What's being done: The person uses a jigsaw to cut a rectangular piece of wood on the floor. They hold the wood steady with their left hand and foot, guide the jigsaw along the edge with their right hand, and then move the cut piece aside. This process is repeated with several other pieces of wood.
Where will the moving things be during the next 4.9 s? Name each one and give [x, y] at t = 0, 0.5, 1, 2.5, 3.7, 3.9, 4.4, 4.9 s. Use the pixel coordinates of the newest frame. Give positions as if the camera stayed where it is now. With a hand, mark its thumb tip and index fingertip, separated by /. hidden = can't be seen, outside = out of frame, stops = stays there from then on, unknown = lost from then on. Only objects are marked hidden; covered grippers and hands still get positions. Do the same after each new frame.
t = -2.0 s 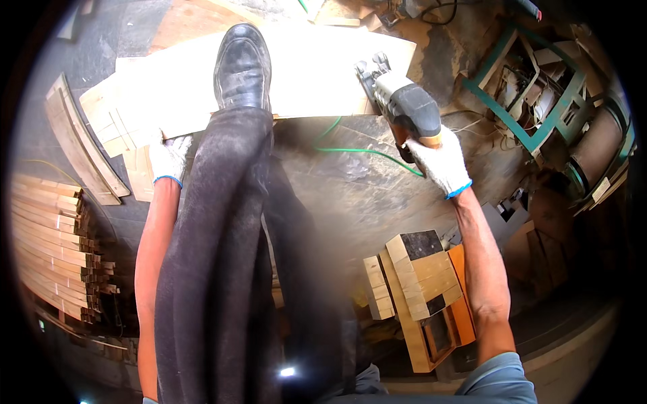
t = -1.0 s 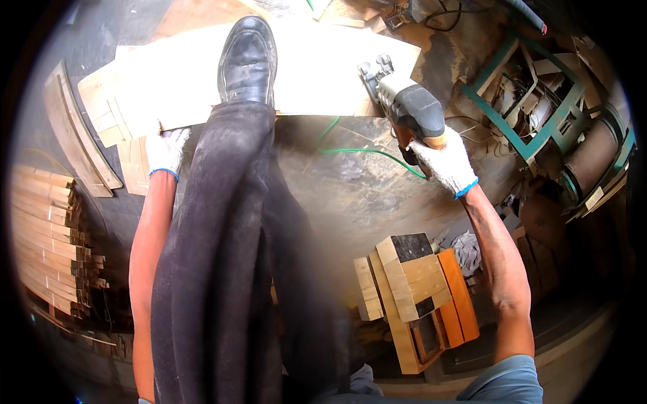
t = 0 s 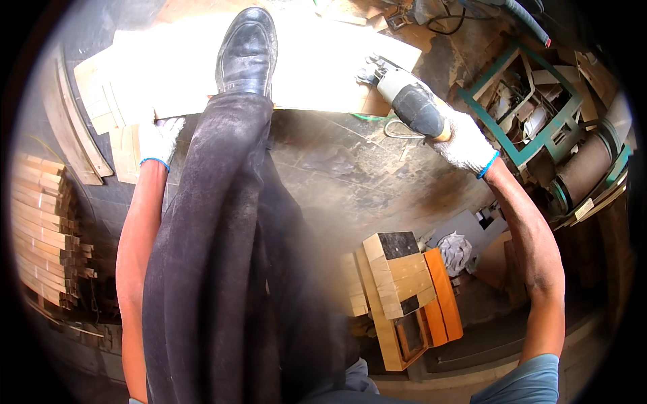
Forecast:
orange and grey jigsaw: [408, 100] [406, 100] [405, 98] [402, 96] [329, 232] [318, 230] [312, 198] [341, 203]
curved wooden board with slots: [270, 63] [270, 63] [270, 63] [234, 58] [238, 71] [241, 93] [171, 68] [224, 52]
left hand: [147, 107]/[159, 104] [148, 107]/[162, 103] [150, 108]/[163, 105] [156, 102]/[169, 108] [137, 76]/[129, 73] [141, 124]/[137, 127] [103, 156]/[105, 172] [215, 112]/[232, 108]
right hand: [428, 140]/[423, 110] [426, 136]/[418, 102] [423, 137]/[417, 105] [428, 136]/[426, 117] [328, 260]/[335, 249] [316, 259]/[324, 244] [311, 230]/[319, 219] [338, 233]/[344, 223]

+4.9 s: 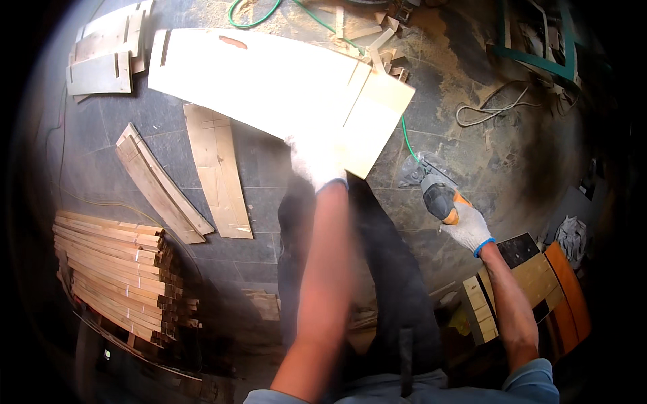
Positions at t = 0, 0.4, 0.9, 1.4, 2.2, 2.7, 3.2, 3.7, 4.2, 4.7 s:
orange and grey jigsaw: [438, 193] [447, 191] [451, 191] [467, 145] [476, 101] [475, 100] [469, 90] [467, 84] [456, 78] [455, 100]
curved wooden board with slots: [281, 86] [315, 76] [315, 83] [317, 85] [316, 95] stops
left hand: [291, 134]/[307, 130] [350, 119]/[364, 116] [299, 135]/[298, 138] [221, 114]/[228, 127] [230, 107]/[235, 110] [231, 107]/[236, 112] [230, 108]/[236, 113] [231, 106]/[240, 111] stops
right hand: [443, 225]/[447, 215] [451, 221]/[455, 212] [457, 221]/[461, 213] [489, 180]/[487, 169] [507, 136]/[492, 121] [514, 133]/[495, 116] [494, 120]/[498, 117] [507, 107]/[492, 98] [488, 99]/[483, 92] [492, 119]/[480, 111]

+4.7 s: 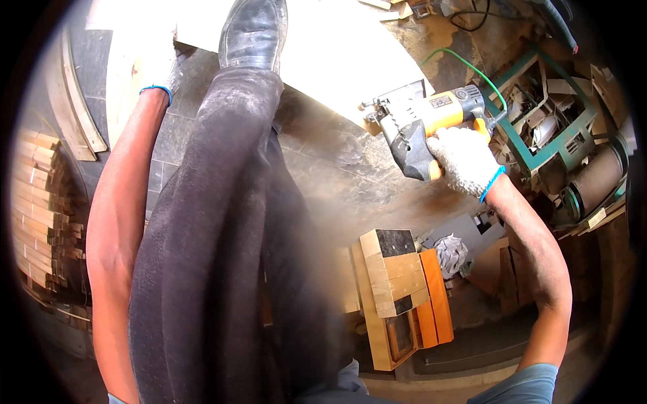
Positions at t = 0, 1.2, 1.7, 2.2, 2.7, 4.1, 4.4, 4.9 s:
orange and grey jigsaw: [420, 123] [410, 134] [404, 138] [399, 138] [394, 141] [388, 136] [388, 133] [392, 139]
left hand: [172, 15]/[175, 20] [168, 20]/[172, 22] [167, 22]/[165, 20] [164, 20]/[164, 17] [160, 18]/[162, 20] [157, 14]/[164, 23] [154, 17]/[163, 22] [157, 21]/[167, 26]
right hand: [444, 162]/[438, 149] [434, 164]/[431, 155] [421, 167]/[421, 156] [410, 173]/[413, 155] [404, 174]/[407, 157] [395, 168]/[400, 154] stops

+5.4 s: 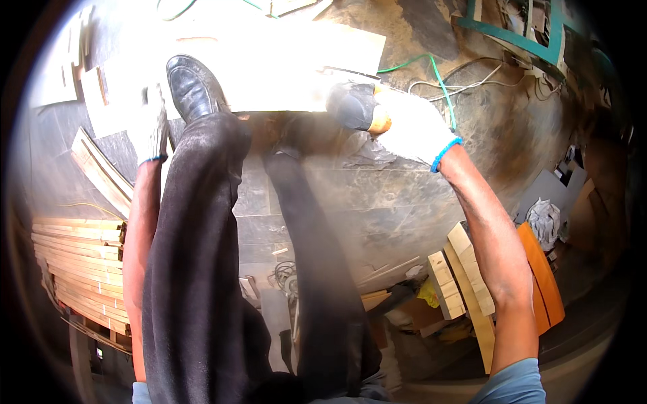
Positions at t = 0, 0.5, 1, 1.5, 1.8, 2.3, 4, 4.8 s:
orange and grey jigsaw: [354, 102] [354, 105] [351, 106] [369, 118] [402, 172] [385, 205] [340, 166] [320, 136]
curved wooden board with a knot: [140, 158] [140, 158] [140, 158] [140, 158] [140, 158] [140, 158] [165, 152] [187, 148]
left hand: [162, 89]/[156, 89] [351, 34]/[341, 25] outside/[250, 0] [193, 62]/[200, 62] [178, 97]/[186, 99] [243, 107]/[250, 114] [140, 147]/[137, 152] [175, 163]/[176, 164]
right hand: [379, 131]/[378, 109] [374, 134]/[377, 126] [371, 135]/[374, 116] [397, 151]/[397, 134] [418, 222]/[422, 194] [389, 238]/[398, 220] [347, 197]/[354, 186] [330, 173]/[336, 163]

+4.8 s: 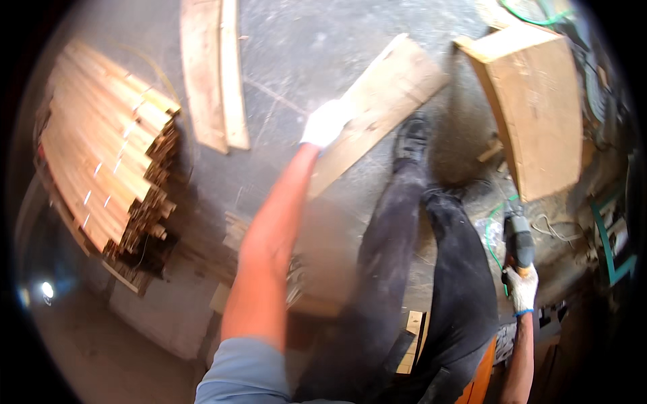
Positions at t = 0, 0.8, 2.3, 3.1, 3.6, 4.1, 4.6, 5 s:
orange and grey jigsaw: [518, 236] [497, 266] [565, 271] [566, 263] [570, 257] [562, 250] [565, 251] [571, 247]
curved wooden board with a knot: [369, 109] [570, 149] [511, 131] [513, 136] stops
left hand: [351, 115]/[342, 113] [593, 127]/[570, 103] [394, 66]/[380, 78] [393, 71]/[389, 86] [394, 75]/[393, 89] [392, 79]/[391, 86] [388, 79]/[383, 83] [387, 79]/[383, 85]
right hand: [508, 269]/[513, 263] [482, 290]/[489, 280] [554, 295]/[552, 289] [554, 286]/[553, 278] [561, 276]/[558, 273] [553, 270]/[550, 265] [555, 270]/[554, 267] [560, 266]/[559, 266]

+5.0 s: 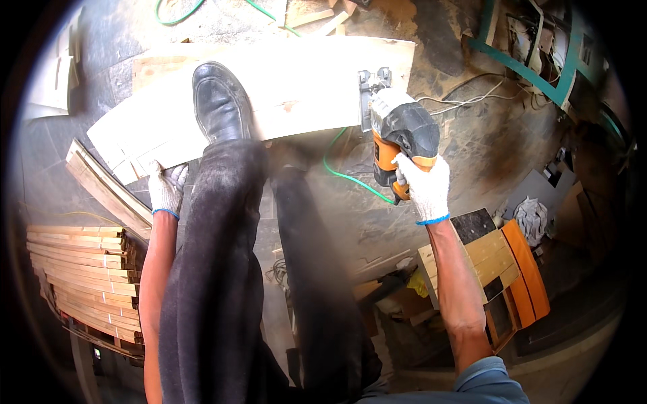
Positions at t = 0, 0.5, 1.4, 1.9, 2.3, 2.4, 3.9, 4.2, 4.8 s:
orange and grey jigsaw: [401, 125] [403, 120] [403, 115] [406, 112] [409, 108] [408, 114] [409, 98] stops
right hand: [397, 158]/[401, 156] [401, 151]/[407, 150] [400, 145]/[405, 145] [408, 145]/[413, 139] [414, 144]/[419, 133] [411, 147]/[416, 139] [429, 140]/[426, 115] [431, 140]/[428, 113] [438, 139]/[428, 107]

